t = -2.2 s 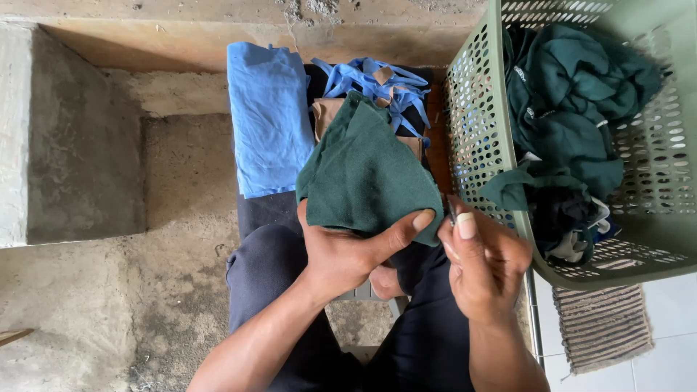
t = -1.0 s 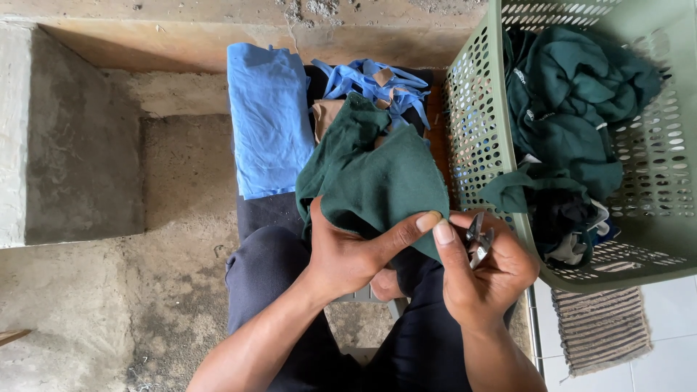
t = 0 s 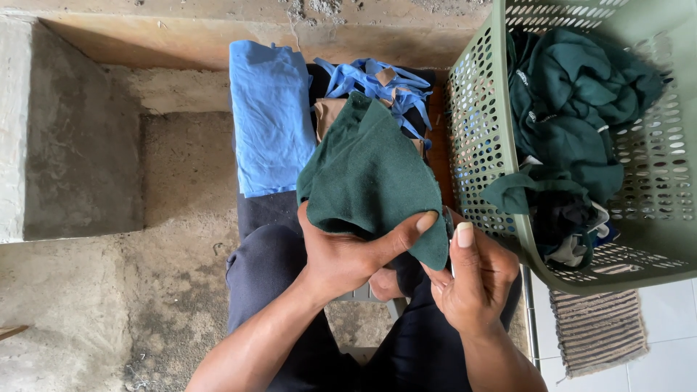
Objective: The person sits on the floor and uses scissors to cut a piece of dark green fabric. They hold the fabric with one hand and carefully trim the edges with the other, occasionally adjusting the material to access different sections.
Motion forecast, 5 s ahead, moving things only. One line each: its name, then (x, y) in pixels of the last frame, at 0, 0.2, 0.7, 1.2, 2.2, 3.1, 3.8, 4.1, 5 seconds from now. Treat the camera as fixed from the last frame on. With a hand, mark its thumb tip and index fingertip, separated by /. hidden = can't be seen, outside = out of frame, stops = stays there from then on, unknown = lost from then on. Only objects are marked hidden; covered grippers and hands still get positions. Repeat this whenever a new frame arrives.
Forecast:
small dark green fabric piece: (381, 176) (381, 177) (381, 177) (382, 178) (382, 178) (387, 182) (394, 186) stops
left hand: (427, 209)/(406, 173) (428, 212)/(403, 178) (425, 209)/(398, 183) (425, 211)/(393, 181) (427, 210)/(397, 205) (435, 222)/(413, 197) (442, 230)/(416, 214) (441, 229)/(410, 208) (440, 230)/(416, 166)
right hand: (460, 229)/(430, 256) (461, 229)/(453, 277) (458, 227)/(460, 276) (459, 226)/(452, 271) (459, 224)/(451, 270) (463, 232)/(461, 283) stops

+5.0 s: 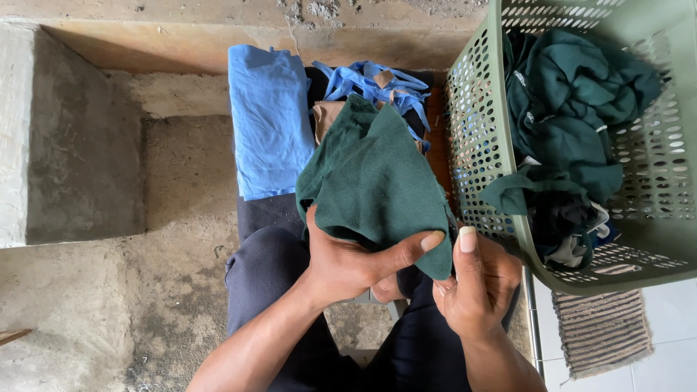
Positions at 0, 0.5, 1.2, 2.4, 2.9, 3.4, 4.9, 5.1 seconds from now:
small dark green fabric piece: (387, 187) (397, 193) (398, 193) (398, 193) (397, 193) (396, 192) (404, 194) (404, 194)
left hand: (434, 232)/(409, 168) (443, 240)/(382, 272) (444, 239)/(387, 266) (443, 240)/(387, 267) (445, 239)/(389, 279) (442, 240)/(412, 230) (448, 241)/(416, 217) (448, 243)/(417, 213)
right hand: (466, 235)/(461, 288) (471, 231)/(476, 285) (471, 229)/(473, 280) (471, 229)/(477, 281) (469, 228)/(469, 281) (469, 231)/(472, 285) (473, 221)/(471, 276) (473, 221)/(471, 276)

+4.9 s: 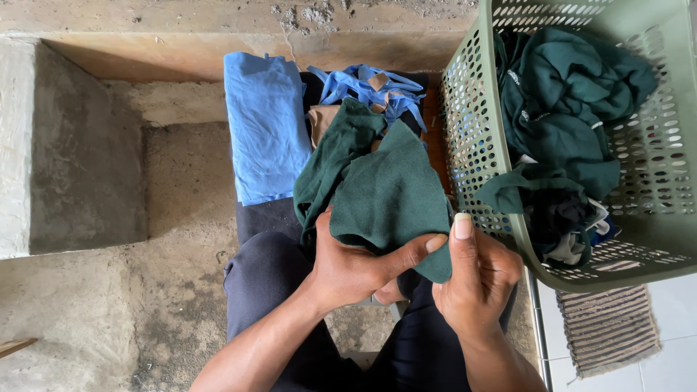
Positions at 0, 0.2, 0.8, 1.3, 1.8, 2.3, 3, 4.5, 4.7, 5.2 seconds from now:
small metal thread snips: (451, 213) (451, 212) (450, 210) (450, 210) (451, 212) (452, 210) (450, 207) (429, 195) (425, 191) (437, 168)
small dark green fabric piece: (393, 196) (393, 196) (393, 196) (392, 194) (393, 194) (396, 193) (374, 185) (364, 207) (358, 191) (344, 169)
left hand: (437, 242)/(407, 218) (437, 244)/(407, 215) (437, 238)/(393, 259) (438, 237)/(410, 229) (442, 241)/(393, 277) (441, 241)/(388, 273) (409, 206)/(391, 177) (370, 174)/(362, 196) (331, 140)/(336, 172) (371, 178)/(331, 147)
right hand: (463, 222)/(464, 276) (463, 221)/(463, 276) (463, 221)/(457, 272) (464, 224)/(467, 278) (464, 224)/(450, 269) (465, 221)/(450, 267) (446, 226)/(426, 209) (377, 234)/(392, 216) (388, 208)/(401, 205) (401, 187)/(406, 178)

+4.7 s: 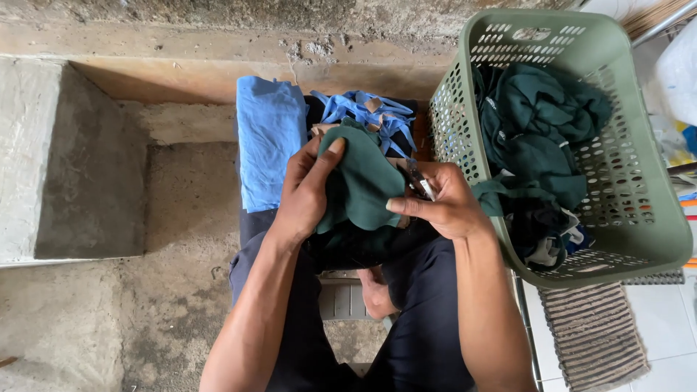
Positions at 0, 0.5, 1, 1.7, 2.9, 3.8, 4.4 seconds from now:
small metal thread snips: (419, 182) (429, 166) (445, 161) (447, 167) (447, 152) (419, 153) (377, 101)
small dark green fabric piece: (363, 181) (351, 163) (366, 171) (370, 184) (374, 162) (362, 167) (329, 132)
left hand: (342, 136)/(345, 164) (376, 166)/(342, 140) (386, 184)/(365, 162) (370, 142)/(365, 178) (344, 133)/(359, 163) (354, 165)/(351, 142) (304, 119)/(306, 111)
right hand: (388, 197)/(399, 194) (398, 183)/(403, 174) (424, 173)/(421, 164) (427, 177)/(423, 168) (417, 144)/(424, 166) (379, 168)/(406, 171) (346, 114)/(367, 122)

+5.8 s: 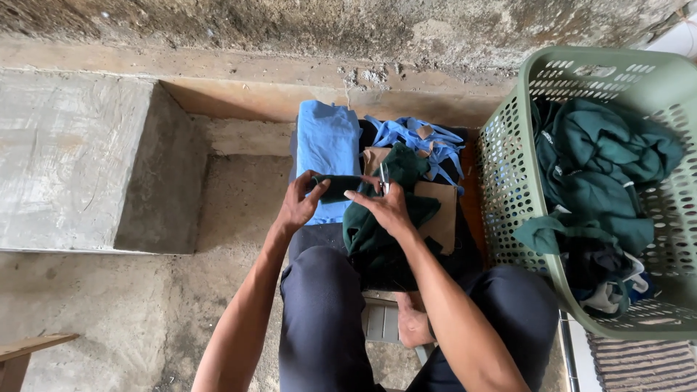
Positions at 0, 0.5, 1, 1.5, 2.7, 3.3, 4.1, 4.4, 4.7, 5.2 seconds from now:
small metal thread snips: (383, 179) (385, 193) (371, 209) (366, 213) (642, 132) (566, 133) (522, 222) (519, 222) (457, 300) (492, 200)
small dark green fabric piece: (337, 188) (324, 233) (322, 253) (347, 291) stops
long dark green fabric remnant: (381, 212) (386, 195) (383, 204) (395, 208) (538, 244) (507, 281) (534, 311) (506, 302) (444, 316) (494, 314)
left hand: (328, 182)/(325, 185) (317, 219)/(300, 219) (323, 251)/(314, 248) (286, 236)/(277, 229) (445, 199)/(436, 199) (479, 153)/(468, 150) (469, 144)/(403, 50) (417, 179)/(369, 137) (372, 146)/(374, 136) (467, 181)/(457, 203)
right hand: (343, 194)/(359, 188) (360, 197)/(382, 204) (363, 233)/(361, 213) (361, 218)/(362, 212) (584, 119)/(578, 120) (531, 134)/(544, 112) (486, 219)/(480, 227) (454, 247)/(462, 228) (402, 331)/(401, 313) (443, 204)/(450, 193)

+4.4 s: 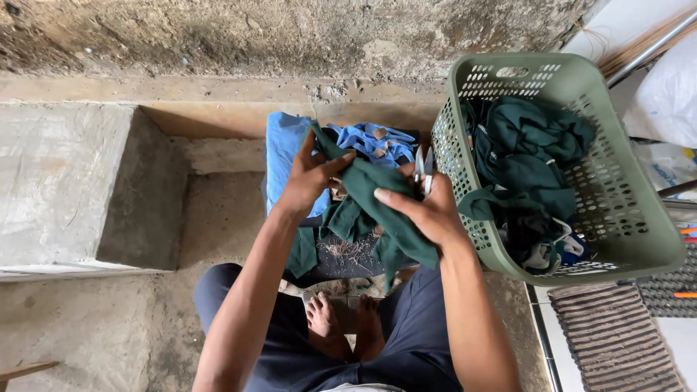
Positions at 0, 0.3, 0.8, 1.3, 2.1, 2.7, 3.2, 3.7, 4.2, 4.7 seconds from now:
small metal thread snips: (424, 171) (390, 249) (417, 168) (438, 163) (422, 143) (399, 218) (427, 196) (399, 197) (421, 191) (438, 173)
long dark green fabric remnant: (379, 198) (345, 221) (351, 197) (358, 218) (350, 209) (355, 172) (367, 203) (366, 208) (372, 214) (367, 214)
left hand: (355, 157)/(319, 130) (318, 135)/(321, 128) (373, 137)/(372, 159) (370, 205)/(372, 177) (343, 179)/(338, 209) (330, 131)/(321, 115) (331, 172)/(326, 184) (367, 210)/(364, 176) (359, 210)/(362, 217) (361, 239)/(358, 248)
right hand: (375, 196)/(384, 184) (346, 280)/(345, 266) (378, 175)/(383, 166) (391, 165)/(410, 168) (389, 158)/(398, 150) (373, 236)/(385, 238) (402, 207)/(405, 208) (376, 210)/(396, 211) (400, 204)/(384, 186) (407, 180)/(401, 171)

